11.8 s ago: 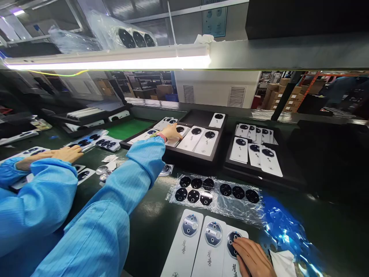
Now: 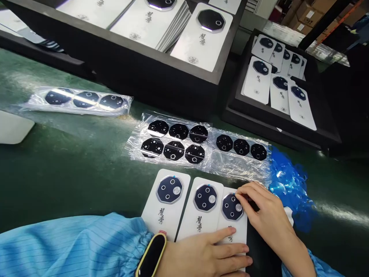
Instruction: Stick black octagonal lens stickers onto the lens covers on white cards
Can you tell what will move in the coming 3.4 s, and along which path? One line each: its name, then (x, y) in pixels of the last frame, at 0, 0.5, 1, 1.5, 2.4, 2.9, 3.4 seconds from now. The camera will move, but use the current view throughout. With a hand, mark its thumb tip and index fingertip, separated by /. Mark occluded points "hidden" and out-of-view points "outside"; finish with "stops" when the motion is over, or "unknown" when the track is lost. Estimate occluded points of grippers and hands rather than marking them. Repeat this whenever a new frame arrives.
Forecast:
left hand: outside/(248, 274) outside/(246, 267) (222, 275)/(244, 264) (227, 274)/(243, 269) (225, 270)/(243, 262) outside outside/(241, 269)
right hand: (241, 189)/(236, 198) (238, 187)/(235, 198) (237, 190)/(232, 195) (237, 203)/(231, 210) (255, 233)/(261, 251) (289, 179)/(288, 189) (211, 184)/(205, 191)

